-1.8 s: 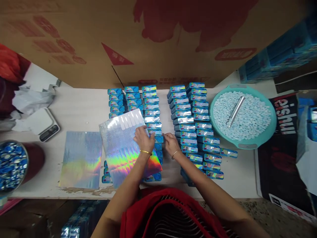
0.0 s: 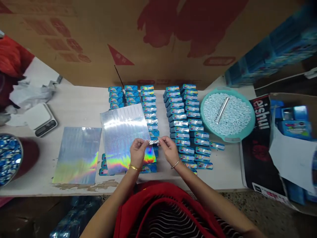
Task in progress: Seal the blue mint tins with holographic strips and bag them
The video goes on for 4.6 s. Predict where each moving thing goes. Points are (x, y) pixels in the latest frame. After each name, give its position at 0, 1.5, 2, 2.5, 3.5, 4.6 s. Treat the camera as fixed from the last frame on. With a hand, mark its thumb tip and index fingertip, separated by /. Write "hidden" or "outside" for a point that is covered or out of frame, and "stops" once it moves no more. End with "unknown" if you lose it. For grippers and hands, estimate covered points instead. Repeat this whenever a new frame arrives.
holographic strip: hidden hidden hidden hidden (108, 131) (155, 140)
left hand: (148, 141)/(144, 143) (115, 117)/(115, 112) (105, 111)/(104, 115) (108, 116)/(113, 112) (110, 131)/(110, 133) (150, 140)/(150, 141)
right hand: (159, 139)/(158, 144) (149, 122)/(146, 114) (114, 108)/(117, 110) (112, 109)/(115, 112) (110, 108)/(112, 109) (162, 139)/(161, 141)

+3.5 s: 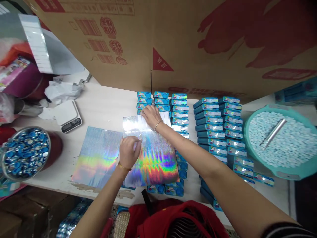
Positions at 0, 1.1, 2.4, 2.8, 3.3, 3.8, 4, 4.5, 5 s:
holographic sticker sheet: (150, 149) (154, 146) (154, 146) (153, 150) (166, 160) (234, 167) (256, 161) (268, 169) (268, 169)
holographic strip: (139, 140) (188, 156) hidden hidden hidden hidden hidden hidden hidden
holographic strip: hidden hidden hidden hidden hidden (271, 186) (226, 177) (195, 171) (185, 163)
left hand: (142, 141)/(140, 142) (181, 155)/(181, 157) (160, 135)/(160, 132) (132, 117)/(131, 120) (143, 127)/(147, 123) (261, 192)/(254, 190) (223, 179)/(210, 176) (190, 169)/(184, 170) (182, 163)/(179, 163)
right hand: (141, 113)/(141, 113) (195, 156)/(194, 159) (177, 132)/(174, 123) (141, 116)/(140, 111) (147, 119)/(149, 125) (254, 124)/(248, 132) (286, 115)/(279, 117) (205, 174)/(202, 178) (194, 164)/(191, 167)

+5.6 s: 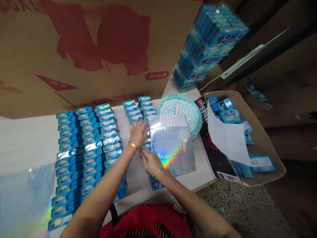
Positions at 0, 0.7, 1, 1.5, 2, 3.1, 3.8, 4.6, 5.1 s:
holographic sticker sheet: (171, 144) (160, 148) (158, 146) (155, 146) (159, 145) (159, 145) (156, 146) stops
holographic strip: hidden hidden hidden (139, 122) (118, 176) (121, 180) hidden hidden hidden
left hand: (148, 128)/(149, 122) (143, 120)/(139, 124) (139, 118)/(140, 117) (141, 127)/(142, 127) (115, 175)/(109, 178) (117, 181)/(113, 181) (129, 129)/(131, 126) (136, 120)/(137, 119) (136, 135)/(136, 136)
right hand: (141, 154)/(137, 154) (147, 116)/(148, 118) (143, 116)/(144, 118) (142, 114)/(142, 117) (127, 168)/(128, 167) (131, 176)/(130, 175) (139, 128)/(137, 126) (138, 116)/(138, 119) (138, 116)/(138, 117)

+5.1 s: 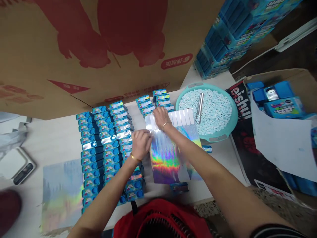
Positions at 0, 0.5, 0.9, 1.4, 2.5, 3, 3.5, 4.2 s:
holographic strip: (152, 132) (138, 188) (138, 196) (139, 189) hidden hidden hidden hidden
left hand: (152, 135)/(151, 136) (135, 189)/(131, 191) (133, 199)/(130, 199) (134, 192)/(134, 193) (141, 126)/(144, 121) (149, 118)/(150, 118) (150, 122)/(150, 122) (138, 210)/(134, 211)
right hand: (153, 112)/(152, 113) (146, 189)/(148, 194) (147, 187)/(147, 189) (146, 187)/(149, 191) (153, 125)/(151, 123) (152, 116)/(152, 115) (152, 115)/(152, 115) (148, 209)/(152, 210)

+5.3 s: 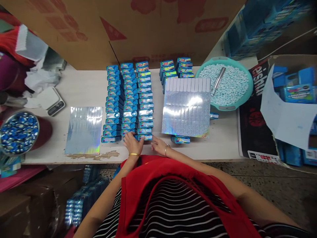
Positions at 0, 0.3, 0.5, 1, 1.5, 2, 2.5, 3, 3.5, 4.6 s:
holographic sticker sheet: (187, 107) (187, 107) (187, 107) (187, 107) (187, 107) (187, 107) (187, 107) (187, 107) (185, 106) (86, 163)
row of blue mint tins: (146, 104) (146, 104) (142, 107) (144, 109) (149, 111) (157, 109) (157, 110) (156, 104) stops
left hand: (143, 136)/(134, 134) (148, 142)/(143, 128) (148, 143)/(148, 123) (146, 137)/(148, 121) (155, 139)/(156, 121) (162, 138)/(164, 120) (163, 135)/(163, 119) (165, 117)/(164, 107) (170, 90)/(167, 88) (16, 119)/(22, 121)
right hand: (150, 144)/(147, 137) (148, 132)/(148, 128) (144, 95)/(147, 86) (133, 77)/(134, 70) (138, 78)/(139, 71) (144, 76)/(146, 68) (139, 67)/(136, 62) (180, 73)/(180, 64) (179, 97)/(187, 83) (97, 126)/(111, 120)

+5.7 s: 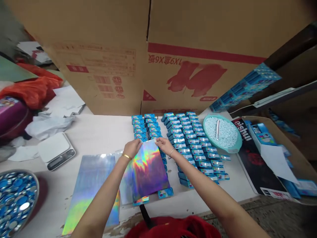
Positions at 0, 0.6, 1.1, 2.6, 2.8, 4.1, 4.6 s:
holographic sticker sheet: (144, 171) (145, 161) (143, 156) (145, 153) stops
holographic strip: hidden hidden (157, 135) (152, 114) stops
holographic strip: hidden hidden hidden hidden hidden (155, 126) (156, 117)
left hand: (142, 144)/(141, 144) (154, 137)/(155, 135) (159, 143)/(159, 144) (149, 114)/(144, 110) (149, 115)/(143, 109) (152, 126)/(150, 127) (151, 117)/(151, 118)
right hand: (154, 142)/(156, 143) (156, 135)/(157, 138) (155, 135)/(155, 137) (156, 116)/(155, 115) (157, 115)/(153, 116) (163, 127)/(158, 126) (160, 116)/(161, 120)

